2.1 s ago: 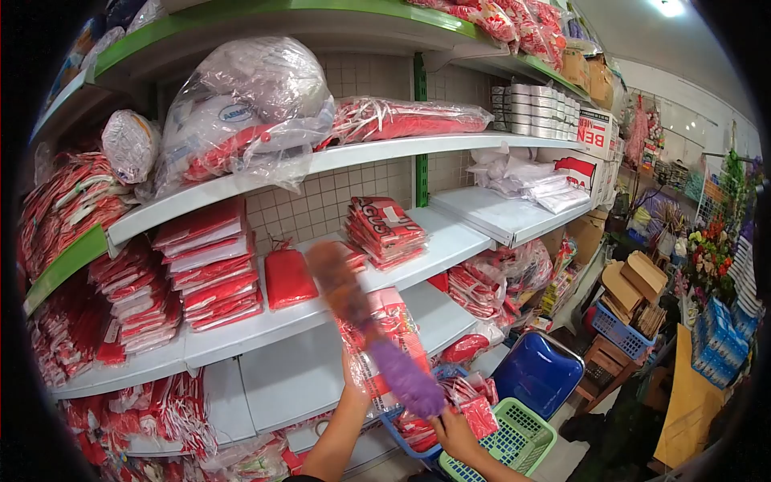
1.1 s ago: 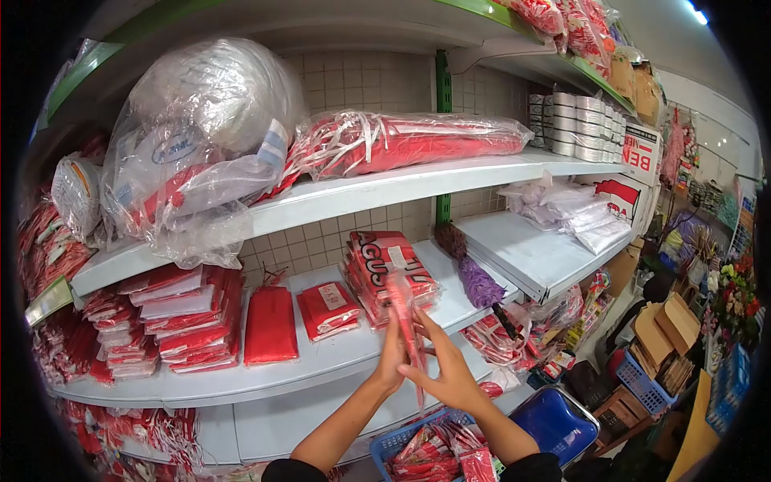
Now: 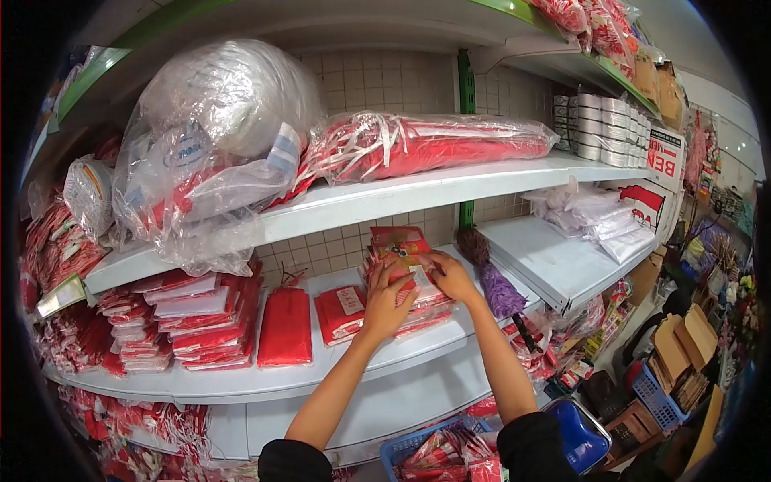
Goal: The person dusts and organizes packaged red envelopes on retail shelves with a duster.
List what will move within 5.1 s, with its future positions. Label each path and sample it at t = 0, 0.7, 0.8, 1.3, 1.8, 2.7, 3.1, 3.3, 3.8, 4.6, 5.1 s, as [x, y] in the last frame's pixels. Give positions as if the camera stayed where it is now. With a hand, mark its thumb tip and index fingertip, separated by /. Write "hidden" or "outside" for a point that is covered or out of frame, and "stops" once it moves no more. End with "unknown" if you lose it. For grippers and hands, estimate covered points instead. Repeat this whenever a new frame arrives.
red packet with gold emblem: hidden hidden hidden hidden hidden [446, 478] [444, 478] [439, 478] [414, 454] [390, 408] [387, 412]
left hand: [418, 292]/[411, 276] [441, 364]/[446, 346] [443, 398]/[454, 387] outside/[435, 475] [434, 469]/[438, 461] [440, 473]/[442, 464] [434, 467]/[434, 465] [424, 463]/[423, 462] [380, 446]/[389, 446] [351, 392]/[382, 385] [351, 394]/[383, 388]
right hand: [433, 270]/[422, 254] [456, 340]/[457, 331] [456, 382]/[458, 374] outside/[447, 467] outside/[445, 478] outside/[453, 477] outside/[455, 478] outside/[458, 478] [444, 460]/[441, 448] [501, 331]/[514, 309] [488, 363]/[484, 377]

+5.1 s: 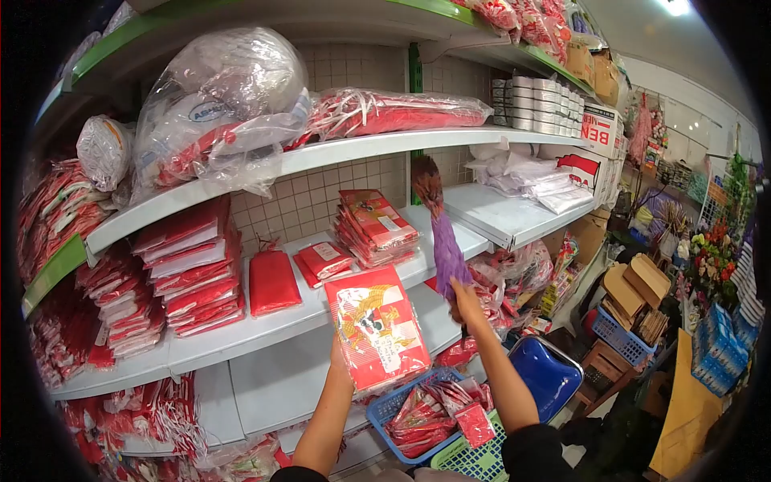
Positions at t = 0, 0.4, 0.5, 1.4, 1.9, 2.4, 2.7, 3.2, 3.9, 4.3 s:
purple and brown feather duster: [445, 241] [394, 353] [417, 348] [407, 386] [369, 399] [437, 372] [452, 339] [382, 347] [400, 358] [408, 386]
red packet with gold emblem: [377, 328] [360, 362] [372, 365] [361, 382] [404, 377] [362, 388] [397, 423] [400, 434] [373, 409] [339, 371]
left hand: [344, 314]/[370, 306] [335, 358]/[360, 346] [342, 362]/[367, 352] [329, 377]/[354, 361] [352, 392]/[379, 382] [326, 386]/[355, 374] [360, 407]/[383, 403] [370, 398]/[396, 398] [325, 386]/[370, 375] [290, 356]/[320, 345]
right hand: [452, 283]/[452, 298] [424, 425]/[431, 432] [426, 428]/[431, 436] [429, 466]/[437, 470] [426, 465]/[435, 468] [453, 445]/[455, 451] [441, 429]/[434, 429] [394, 435]/[397, 425] [423, 437]/[431, 440] [425, 457]/[432, 459]

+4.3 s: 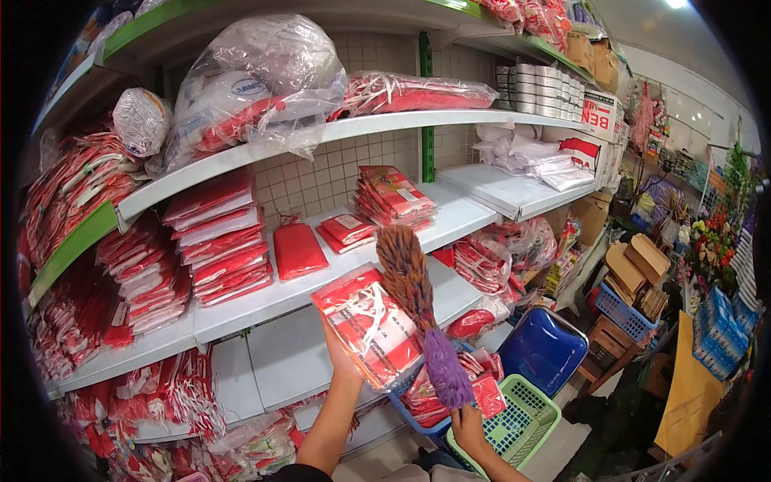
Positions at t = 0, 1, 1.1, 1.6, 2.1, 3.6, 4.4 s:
purple and brown feather duster: [432, 337] [434, 233] [456, 202] stops
red packet with gold emblem: [367, 325] [376, 283] [378, 267] [383, 237] [426, 191] [395, 188] [395, 188]
left hand: [323, 310]/[352, 298] [334, 262]/[365, 251] [335, 247]/[365, 237] [359, 225]/[381, 216] [389, 192]/[385, 185] [445, 325]/[452, 304] [434, 401]/[432, 387]
right hand: [447, 412]/[454, 415] [460, 302]/[468, 300] [473, 263]/[482, 251] [440, 214]/[450, 190] [443, 190]/[439, 175] [462, 348]/[465, 345] [452, 404]/[460, 387]

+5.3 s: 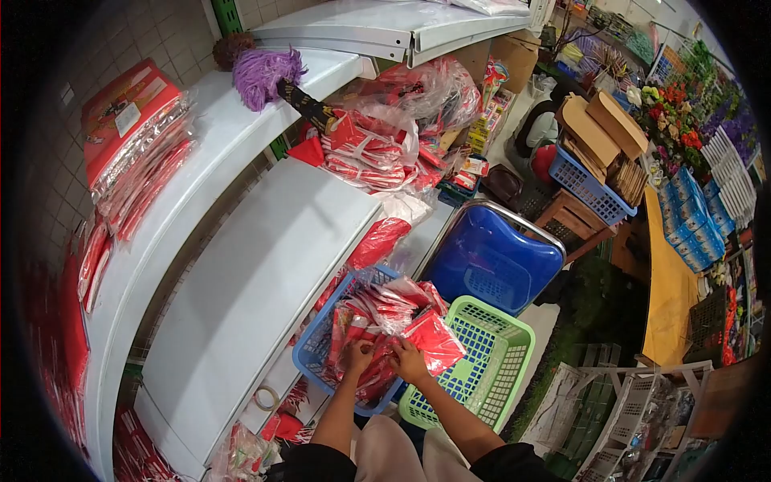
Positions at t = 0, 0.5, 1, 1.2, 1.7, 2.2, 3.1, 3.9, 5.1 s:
purple and brown feather duster: [265, 75] [265, 75] [265, 75] [265, 75] [265, 75] [239, 65] [191, 354] [334, 331] [342, 340]
red packet with gold emblem: hidden [381, 357] [368, 325] [353, 331] [244, 342] [105, 278] [208, 376] [173, 425] outside
left hand: [374, 350]/[369, 344] [380, 352]/[371, 351] [352, 331]/[346, 329] [328, 328]/[330, 317] [181, 320]/[232, 288] [59, 275]/[76, 222] [135, 384]/[161, 354] [113, 404]/[113, 387] [107, 450]/[118, 457]
right hand: [388, 360]/[391, 344] [390, 363]/[393, 347] [398, 341]/[391, 343] [401, 328]/[393, 325] [298, 317]/[303, 288] [261, 75]/[273, 45] [369, 467]/[380, 446] [417, 457]/[421, 439] [438, 462]/[441, 452]

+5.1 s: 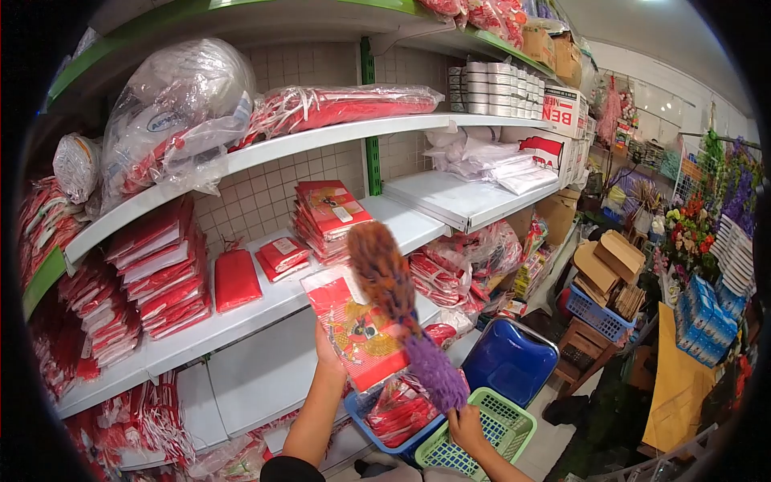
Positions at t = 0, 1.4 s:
purple and brown feather duster: [416, 337] [371, 348]
red packet with gold emblem: [355, 325] [371, 334]
left hand: [322, 305]/[348, 300] [334, 322]/[360, 319]
right hand: [445, 413]/[448, 409] [424, 408]/[429, 407]

